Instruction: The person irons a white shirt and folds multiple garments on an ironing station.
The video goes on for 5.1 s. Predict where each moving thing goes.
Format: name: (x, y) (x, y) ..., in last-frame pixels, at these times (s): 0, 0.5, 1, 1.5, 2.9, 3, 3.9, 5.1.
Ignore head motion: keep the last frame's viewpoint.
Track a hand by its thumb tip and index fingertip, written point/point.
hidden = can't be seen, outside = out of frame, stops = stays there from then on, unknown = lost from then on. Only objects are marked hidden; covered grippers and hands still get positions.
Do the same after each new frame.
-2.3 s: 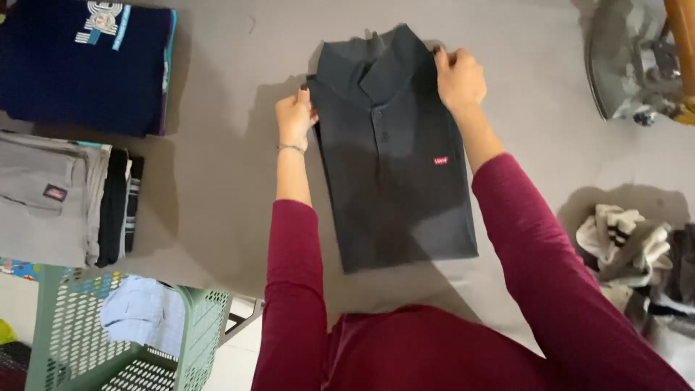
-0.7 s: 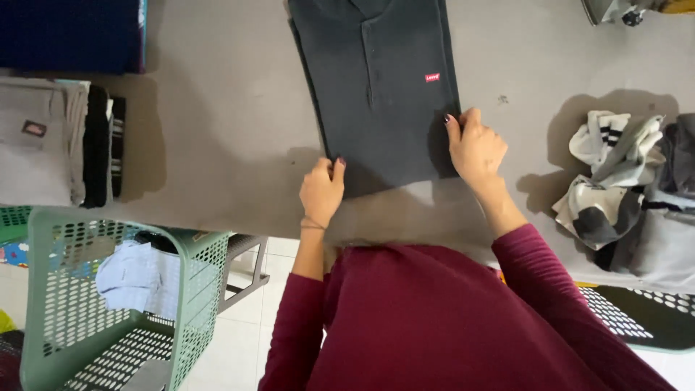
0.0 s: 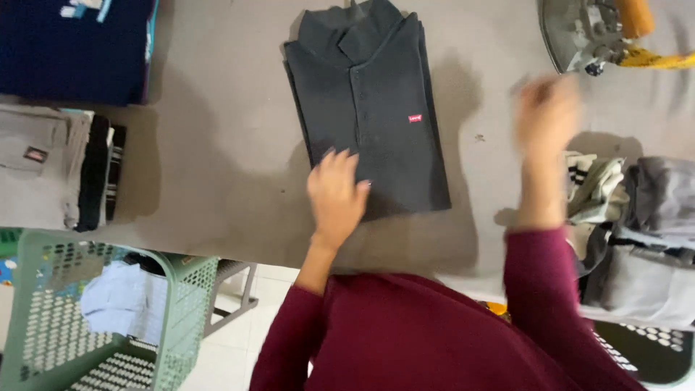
dark gray polo shirt: (369, 114) (369, 114) (369, 114) (369, 114) (369, 114) (369, 114) (369, 114) (322, 106)
metal iron with orange handle: (592, 30) (588, 34) (434, 91) (333, 130) (406, 98) (406, 99) (561, 64) (507, 75)
left hand: (364, 181)/(356, 158) (307, 211)/(305, 204) (318, 225)/(322, 226) (226, 233)/(235, 218) (238, 202)/(240, 194) (253, 208)/(254, 200) (313, 236)/(323, 228) (307, 159)/(306, 162)
right hand: (534, 80)/(547, 82) outside (431, 57)/(441, 80) (301, 115)/(318, 123) (410, 70)/(417, 72) (409, 76)/(415, 81) (577, 17)/(577, 33) (492, 142)/(477, 135)

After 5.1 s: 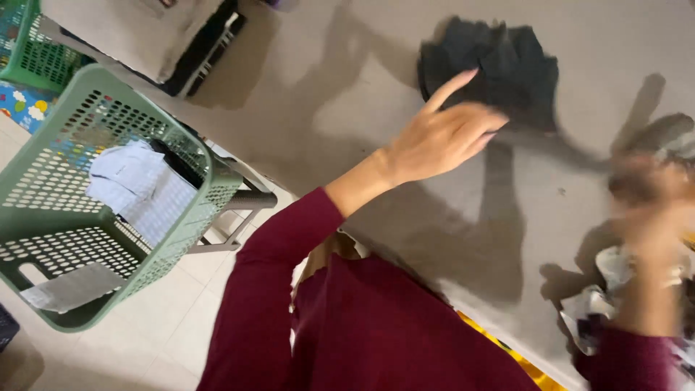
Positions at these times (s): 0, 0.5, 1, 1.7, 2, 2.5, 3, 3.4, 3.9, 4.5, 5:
dark gray polo shirt: (497, 87) outside outside outside outside stops
white short-sleeved shirt: (141, 190) (141, 190) (141, 190) (141, 190) (141, 190) (141, 190) (141, 190) (169, 196) (114, 190) (42, 183) (329, 128)

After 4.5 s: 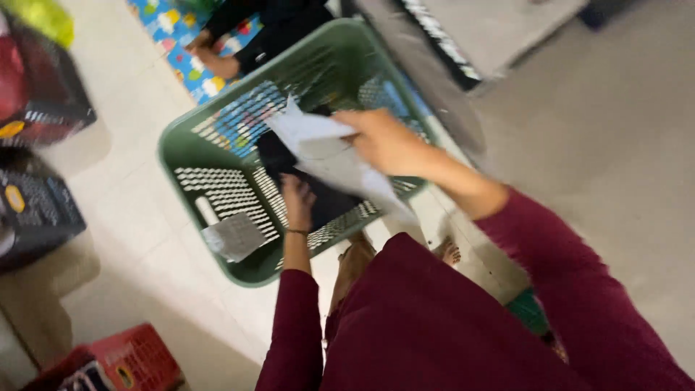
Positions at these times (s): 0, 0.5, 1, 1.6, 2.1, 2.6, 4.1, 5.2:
white short-sleeved shirt: (331, 157) outside outside (657, 133) (636, 136) (636, 204) hidden outside
left hand: (288, 172)/(300, 171) (598, 172)/(632, 189) (625, 120)/(672, 120) (558, 101)/(548, 97) (562, 76)/(566, 70) (574, 99)/(581, 81) unknown
right hand: (353, 138)/(331, 121) outside outside (675, 143)/outside (639, 124)/(642, 117) outside unknown

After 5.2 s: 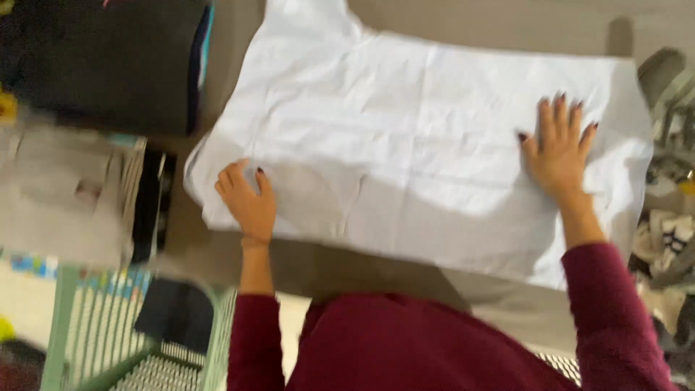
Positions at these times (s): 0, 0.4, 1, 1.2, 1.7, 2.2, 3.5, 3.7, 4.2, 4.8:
metal iron with orange handle: (671, 87) (671, 87) (671, 87) (671, 87) (671, 87) (671, 87) (671, 87) (658, 94) (692, 62) (692, 62)
white short-sleeved shirt: (424, 152) (426, 141) (415, 219) (414, 220) (417, 228) (416, 228) (408, 173) (408, 173) (408, 173) (397, 175)
left hand: (260, 170)/(251, 159) (269, 173)/(257, 174) (235, 360)/(237, 362) (215, 287)/(216, 285) (225, 271)/(219, 280) (217, 282)/(215, 285) (549, 234)/(555, 197) (562, 237)/(564, 198) (551, 230)/(575, 210) (506, 194)/(508, 200)
right hand: (527, 138)/(546, 103) (564, 202)/(563, 177) (563, 362)/(568, 341) (567, 336)/(589, 331) (574, 311)/(591, 317) (596, 345)/(601, 341) outside outside (667, 140)/outside (630, 195)/(639, 188)

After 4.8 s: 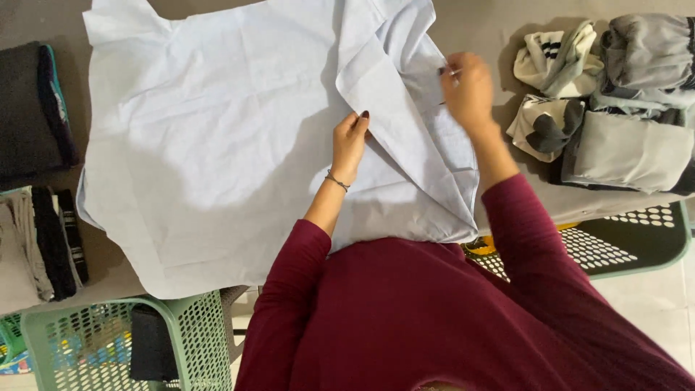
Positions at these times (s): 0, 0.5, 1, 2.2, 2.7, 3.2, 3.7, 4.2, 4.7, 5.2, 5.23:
white short-sleeved shirt: (277, 141) (277, 135) (279, 142) (293, 146) (293, 146) (293, 146) (293, 146) (323, 176) (321, 173) (309, 141) (304, 131)
left hand: (364, 119)/(370, 123) (361, 110)/(362, 104) (428, 92)/(436, 74) (355, 47)/(325, 7) (324, 44)/(306, 7) (170, 200)/(135, 195) (154, 267)/(134, 254) (158, 291)/(168, 305) (226, 330)/(224, 305) (112, 305)/(132, 313) (87, 284)/(108, 290)
right hand: (450, 74)/(452, 63) (461, 93)/(470, 88) (470, 65)/(472, 57) outside (360, 27)/outside (391, 91)/(406, 54) (420, 192)/(439, 162) (467, 233)/(484, 237) (436, 279)/(448, 263) (462, 200)/(464, 190) (459, 183)/(462, 174)

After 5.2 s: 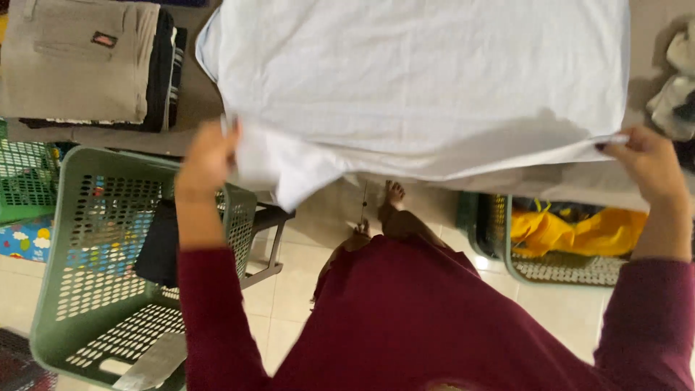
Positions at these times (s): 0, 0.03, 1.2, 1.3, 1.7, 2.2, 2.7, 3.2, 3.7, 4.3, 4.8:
white short-sleeved shirt: (418, 81) (418, 69) (414, 46) (410, 47) (421, 67) (412, 99) (412, 99) (412, 99) (412, 99) (410, 113) (409, 102)
left hand: (245, 128)/(251, 150) (239, 90)/(247, 110) (279, 15)/(263, 9) (271, 11)/(267, 9) (233, 124)/(237, 110) (342, 145)/(340, 124) (358, 132)/(358, 117) (361, 86)/(342, 53) (388, 6)/outside outside outside
right hand: (601, 148)/(605, 140) (606, 128)/(611, 121) (574, 59)/(598, 55) (582, 56)/(590, 56) (616, 156)/(628, 160) (459, 146)/(462, 128) (472, 124)/(491, 115) (480, 89)/(492, 68) (471, 19)/outside outside outside

